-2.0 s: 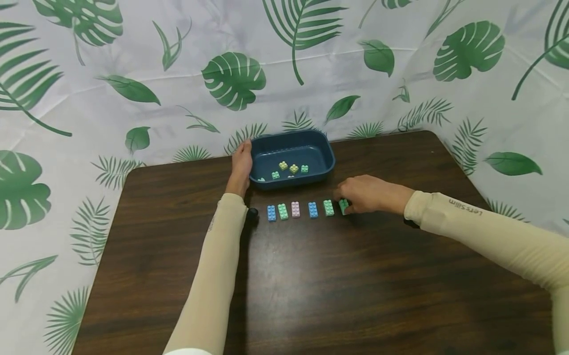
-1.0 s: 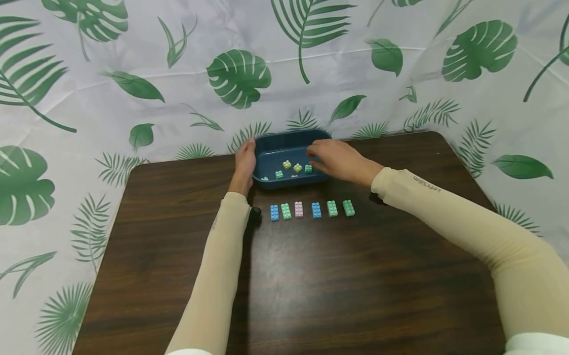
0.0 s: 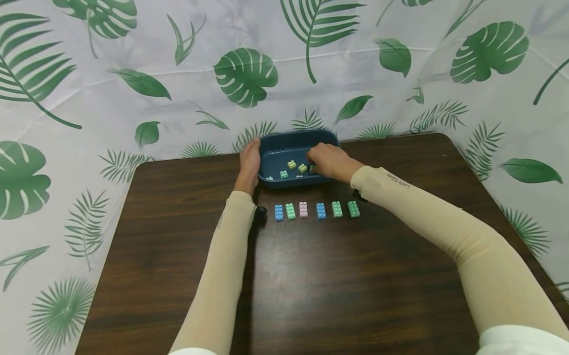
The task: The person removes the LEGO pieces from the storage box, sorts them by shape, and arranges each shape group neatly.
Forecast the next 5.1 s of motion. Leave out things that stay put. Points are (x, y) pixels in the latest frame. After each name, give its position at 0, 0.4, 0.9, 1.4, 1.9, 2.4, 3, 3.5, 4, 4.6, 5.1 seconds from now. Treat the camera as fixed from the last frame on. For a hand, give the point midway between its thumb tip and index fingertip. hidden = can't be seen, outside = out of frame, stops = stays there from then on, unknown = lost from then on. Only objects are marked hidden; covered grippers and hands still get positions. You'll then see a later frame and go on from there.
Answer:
small square green LEGO brick: (313, 169) (313, 169) (307, 164) (283, 199) (280, 230) stops
right hand: (313, 172) (312, 172) (307, 165) (285, 201) (283, 231) (280, 234) (292, 190) (302, 169) (304, 166) (303, 168) (296, 166)

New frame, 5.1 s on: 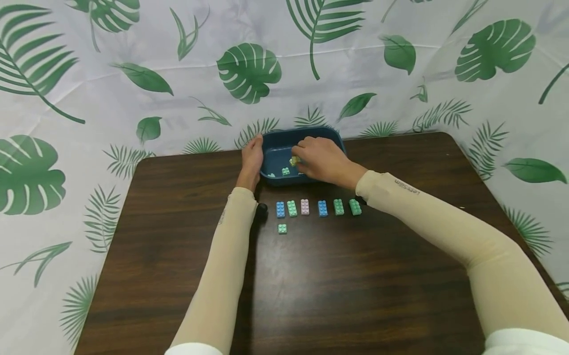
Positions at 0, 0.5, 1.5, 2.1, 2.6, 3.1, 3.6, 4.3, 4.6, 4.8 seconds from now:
small square yellow LEGO brick: (295, 160) (291, 209) (294, 228) stops
small square yellow LEGO brick: (294, 161) (294, 161) (294, 161) hidden hidden (292, 162) (293, 163) (290, 165) (294, 197) (300, 210)
right hand: (299, 164) (292, 211) (298, 228) (291, 175) (292, 158) (292, 161) (293, 163) (293, 168) (298, 199) (302, 213)

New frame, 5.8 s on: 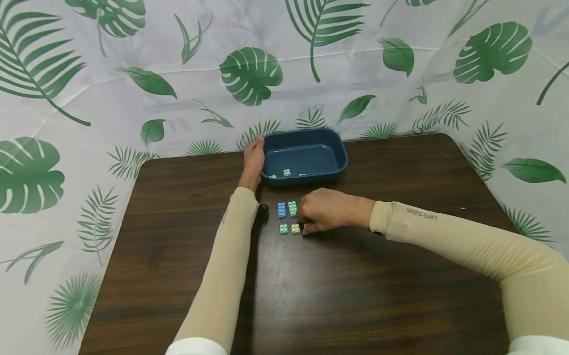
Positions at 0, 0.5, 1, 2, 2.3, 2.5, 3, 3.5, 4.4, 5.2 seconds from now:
small square green LEGO brick: (286, 173) (286, 173) (286, 173) (289, 169) (292, 165) (301, 173) (322, 210) (327, 223) stops
right hand: (310, 229) (296, 173) (286, 170) (287, 168) (292, 168) (302, 177) (321, 214) (327, 225) (299, 182) (279, 176)

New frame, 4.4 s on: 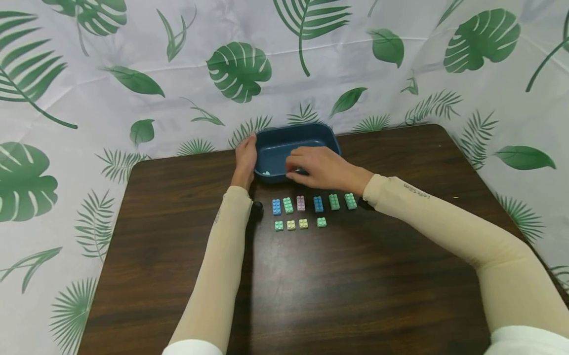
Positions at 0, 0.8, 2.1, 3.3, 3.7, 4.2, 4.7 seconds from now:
small square green LEGO brick: (267, 174) (267, 174) (277, 161) (337, 216) (339, 220) stops
right hand: (292, 178) (272, 173) (279, 165) (338, 221) (340, 225) stops

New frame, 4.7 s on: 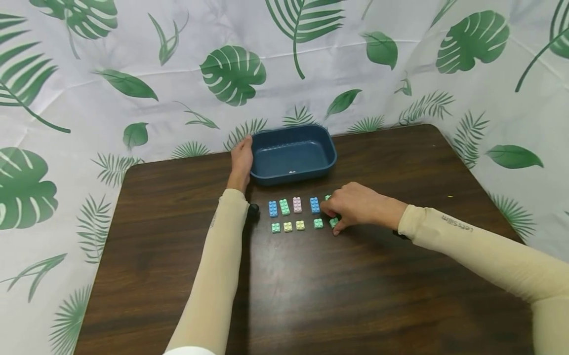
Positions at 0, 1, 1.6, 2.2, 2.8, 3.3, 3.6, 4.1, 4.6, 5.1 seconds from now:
small square pink LEGO brick: (292, 173) (292, 173) hidden hidden hidden (311, 162) (315, 160) (331, 165) (349, 207) (354, 220)
right hand: (338, 226) (267, 166) (271, 177) (289, 173) (308, 168) (311, 163) (314, 162) (331, 173) (351, 211) (356, 225)

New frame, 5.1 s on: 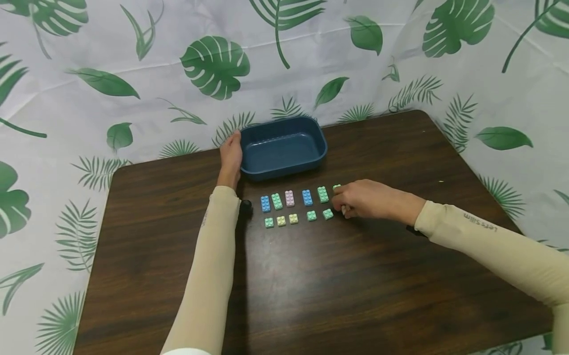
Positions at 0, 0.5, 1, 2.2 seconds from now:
right hand: (347, 216) (347, 218) (346, 219) (356, 196)

